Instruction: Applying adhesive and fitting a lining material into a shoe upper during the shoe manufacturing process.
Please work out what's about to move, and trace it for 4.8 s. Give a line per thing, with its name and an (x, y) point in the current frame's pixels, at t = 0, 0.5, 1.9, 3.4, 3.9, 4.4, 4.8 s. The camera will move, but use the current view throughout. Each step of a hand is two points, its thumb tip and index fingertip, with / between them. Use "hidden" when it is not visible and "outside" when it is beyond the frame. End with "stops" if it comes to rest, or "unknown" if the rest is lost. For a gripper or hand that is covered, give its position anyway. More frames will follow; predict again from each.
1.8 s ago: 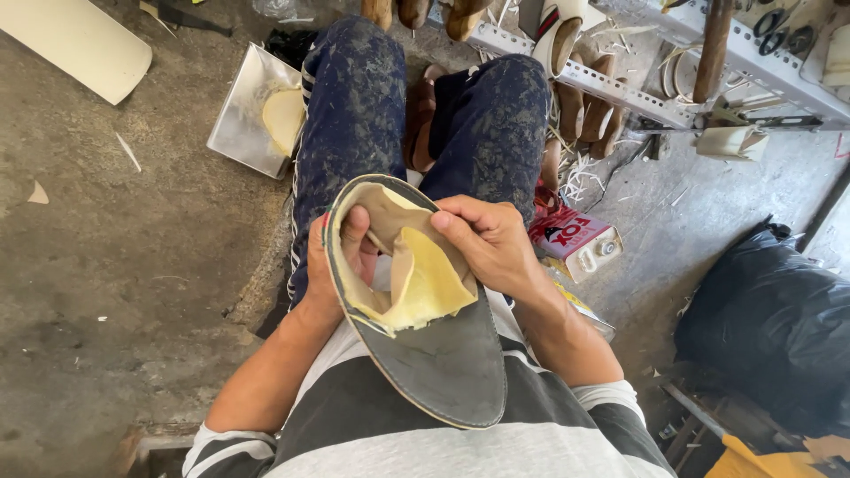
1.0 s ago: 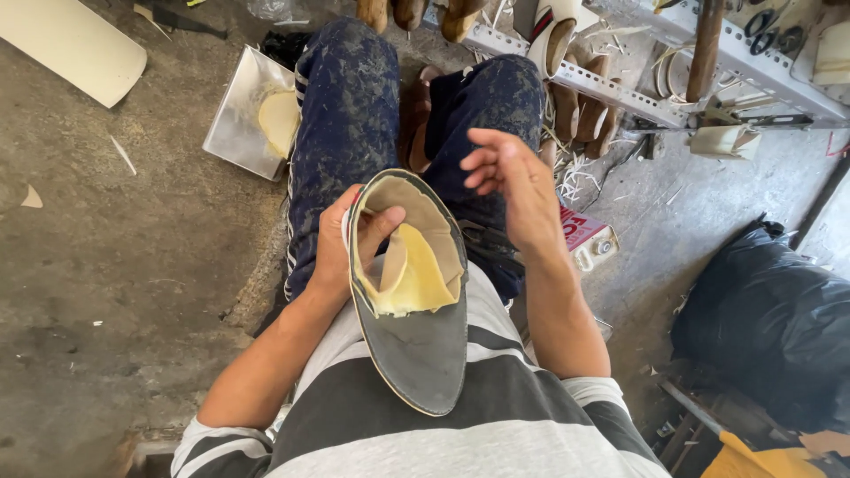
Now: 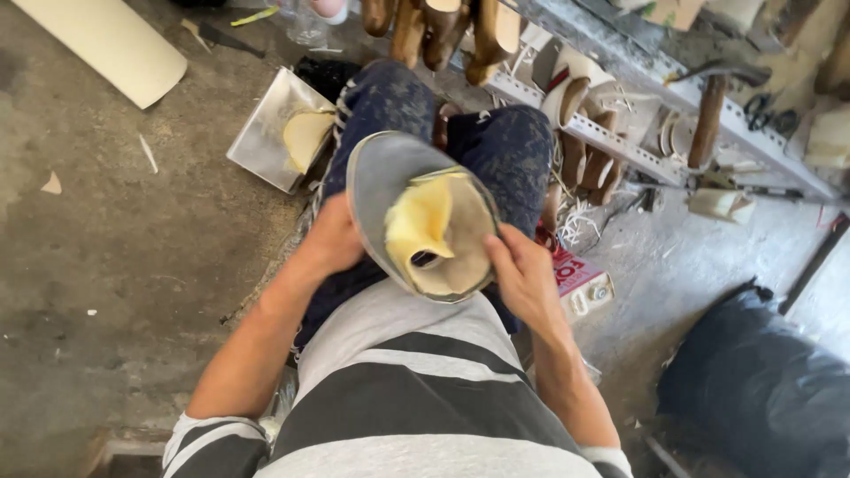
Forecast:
white shoe upper with grey and tan lining: (421, 216) (440, 221) (396, 240) stops
silver metal tin: (282, 129) (282, 129) (237, 110) (479, 150) (473, 152) stops
pale yellow toe stiffener piece: (307, 138) (307, 138) (303, 144) (542, 189) (532, 181) stops
left hand: (374, 187)/(379, 171) (257, 179)/(223, 175) (202, 160)/(177, 123) (486, 244)/(481, 250) (485, 246)/(481, 250) (477, 246)/(472, 248) (477, 247)/(472, 250)
right hand: (492, 240)/(484, 240) (524, 193)/(525, 175) (544, 194)/(539, 185) (526, 221)/(576, 186) (511, 210)/(547, 171) (515, 210)/(549, 160) (509, 205)/(561, 166)

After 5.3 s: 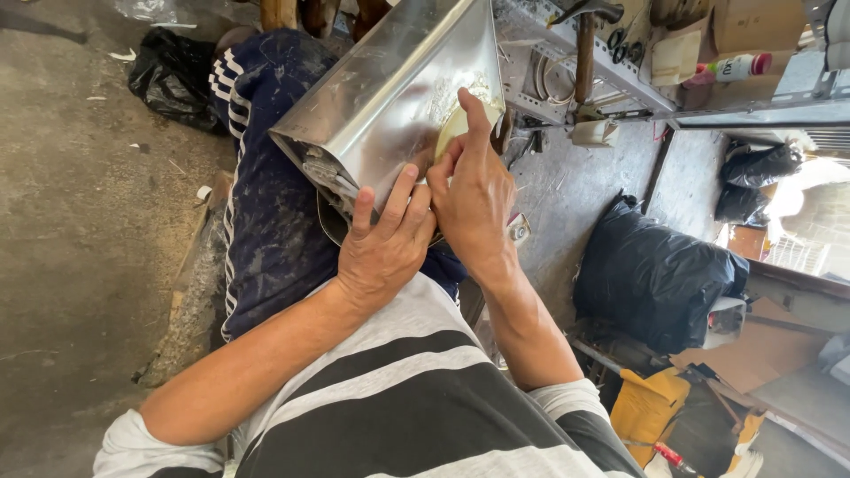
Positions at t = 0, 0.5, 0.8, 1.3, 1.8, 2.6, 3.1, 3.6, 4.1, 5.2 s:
silver metal tin: (392, 106) (390, 104) (388, 99) (392, 97) (373, 90) (385, 103) stops
pale yellow toe stiffener piece: (461, 129) (463, 128) (469, 129) (471, 140) (571, 193) (476, 220) (480, 212) (478, 219) stops
pale yellow plastic wrapper with pink stripe: outside outside outside outside outside outside outside (542, 84) (501, 178) (433, 133)
red and yellow noodle wrapper: hidden hidden hidden hidden hidden outside outside (461, 62) (442, 158) (283, 220)
left hand: (423, 206)/(424, 207) (411, 204)/(431, 171) (411, 204)/(440, 168) (405, 198)/(435, 160) (388, 204)/(397, 150) outside outside (482, 93)/(453, 65) (405, 161)/(352, 67) (267, 176)/(269, 207)
right hand: (454, 153)/(470, 95) (466, 160)/(478, 121) (457, 157)/(466, 146) (469, 159)/(474, 174) (569, 203)/(576, 212) (498, 201)/(493, 199) (507, 175)/(498, 175) (549, 104)/(579, 49) (542, 161)/(547, 142) (475, 102)/(486, 100)

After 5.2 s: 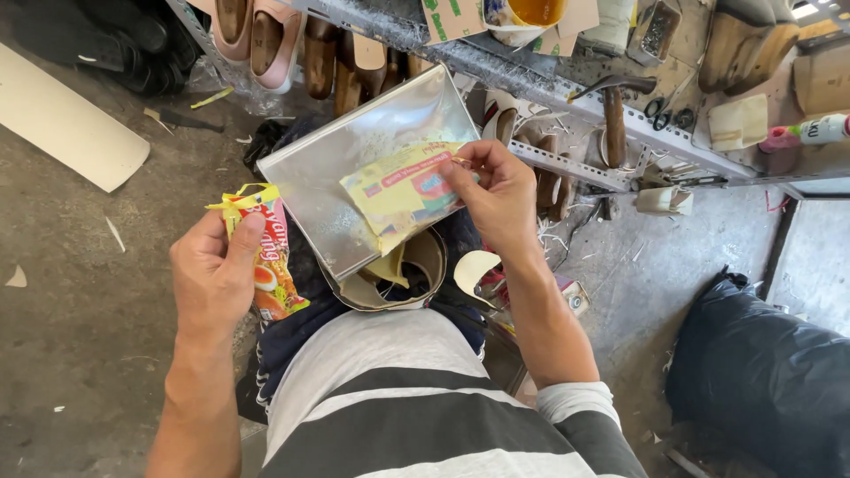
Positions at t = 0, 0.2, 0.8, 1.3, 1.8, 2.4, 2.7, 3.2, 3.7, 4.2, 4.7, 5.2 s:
pale yellow plastic wrapper with pink stripe: (405, 190) (402, 184) (454, 229) (415, 226) (419, 141) (413, 180) (414, 172) stops
red and yellow noodle wrapper: (266, 252) (266, 252) (293, 237) (365, 289) (367, 278) (393, 268) (393, 268) (393, 268) (400, 295) (435, 236) (440, 189) (436, 188)
left hand: (259, 218)/(261, 242) (257, 217)/(260, 238) (270, 206)/(292, 165) (398, 220)/(387, 218) (373, 157)/(365, 141) (392, 216)/(352, 152) (426, 231)/(408, 169) (394, 278)/(383, 229) (372, 344)/(357, 360) (392, 272)/(378, 288) (432, 270)/(437, 211) (422, 266)/(443, 215)
right hand: (443, 164)/(457, 163) (441, 155)/(453, 154) (465, 197)/(462, 107) (413, 208)/(378, 138) (478, 130)/(474, 122) (450, 154)/(458, 156) (448, 148)/(461, 137) (482, 200)/(495, 131) (469, 264)/(457, 213) (465, 217)/(468, 216) (459, 189)/(471, 189) (410, 246)/(414, 179)

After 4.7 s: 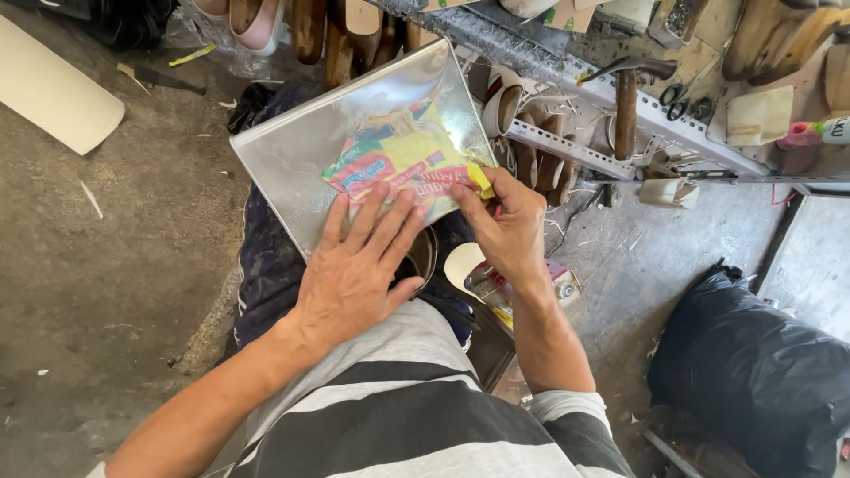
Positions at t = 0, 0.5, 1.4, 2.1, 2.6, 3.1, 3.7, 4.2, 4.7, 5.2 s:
white shoe upper with grey and tan lining: (410, 262) (410, 262) (410, 262) (326, 255) (370, 239) (374, 210) (361, 238) (383, 263) (451, 256) (466, 212)
silver metal tin: (363, 150) (363, 150) (251, 152) (143, 121) (245, 55) outside (256, 32) stops
pale yellow toe stiffener piece: (462, 266) (462, 266) (462, 266) (462, 266) (462, 266) (462, 266) (462, 266) (496, 273) (444, 213) (449, 191)
pale yellow plastic wrapper with pink stripe: (394, 153) (394, 153) (255, 156) (253, 78) (252, 39) hidden hidden hidden hidden hidden
red and yellow noodle wrapper: (432, 186) (428, 183) (308, 202) (87, 147) (287, 56) outside (305, 26) stops
left hand: (418, 272)/(426, 211) (410, 263)/(434, 213) (151, 187)/(170, 167) (83, 210)/(113, 170) (191, 95)/(171, 101) outside (308, 182)/(328, 190) (333, 198)/(344, 207) (414, 196)/(426, 213) (420, 174)/(418, 213)
right hand: (453, 185)/(465, 185) (397, 245)/(404, 172) (391, 260)/(431, 184) (396, 253)/(377, 217) (439, 247)/(431, 221) (444, 237)/(434, 208) (468, 265)/(477, 221) (519, 271)/(521, 265) (478, 220)/(484, 214) (464, 206)/(467, 202)

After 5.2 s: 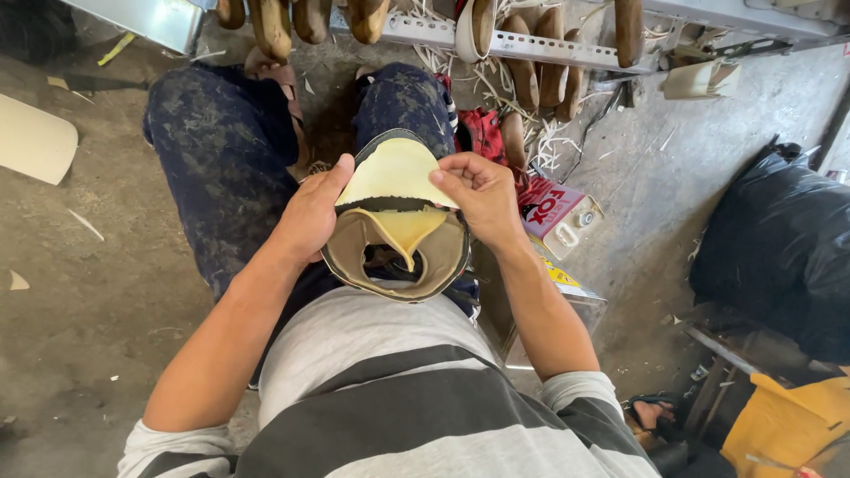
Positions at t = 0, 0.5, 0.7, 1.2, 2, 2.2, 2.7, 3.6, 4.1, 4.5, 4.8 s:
white shoe upper with grey and tan lining: (397, 220) (397, 216) (396, 216) (396, 215) (397, 214) (398, 215) (396, 217) (408, 218) (409, 213) (413, 205) (410, 194)
pale yellow toe stiffener piece: (397, 174) (399, 168) (397, 168) (397, 165) (398, 163) (399, 164) (400, 164) (412, 159) (411, 153) (415, 147) (412, 135)
left hand: (360, 160)/(371, 204) (381, 174)/(380, 195) (385, 193)/(382, 192) (383, 205)/(379, 195) (383, 181)/(381, 192) (379, 180)/(376, 198) (372, 176)/(370, 195) (399, 230)/(412, 196) (391, 187)/(387, 185) (420, 215)/(390, 135) (401, 204)/(383, 155)
right hand: (434, 173)/(438, 166) (436, 172)/(439, 166) (432, 172)/(437, 166) (431, 172)/(435, 164) (428, 172)/(433, 162) (427, 173)/(432, 163) (432, 175)/(453, 162) (416, 219)/(412, 214) (420, 203)/(425, 175) (421, 184)/(429, 181) (421, 171)/(433, 163)

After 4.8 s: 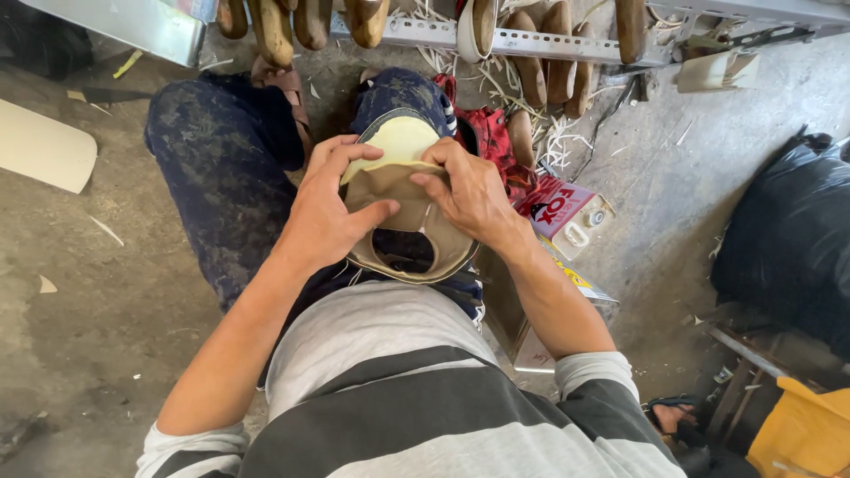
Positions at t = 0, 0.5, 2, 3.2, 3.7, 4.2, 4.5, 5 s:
white shoe upper with grey and tan lining: (405, 199) (403, 188) (400, 265) (269, 237) (271, 251) (265, 236) (223, 227) (218, 206)
pale yellow toe stiffener piece: (401, 142) (407, 123) (414, 196) hidden hidden hidden hidden hidden
left hand: (395, 210)/(378, 161) (379, 156)/(362, 164) (389, 215)/(381, 220) (220, 254)/(236, 191) (202, 231)/(219, 182) (229, 255)/(237, 199) (180, 250)/(182, 190) (183, 231)/(193, 181)
right hand: (415, 176)/(428, 168) (411, 154)/(427, 146) (426, 220)/(426, 230) (371, 299)/(376, 214) (359, 301)/(393, 282) (375, 303)/(380, 236) (432, 183)/(433, 147) (371, 185)/(362, 151)

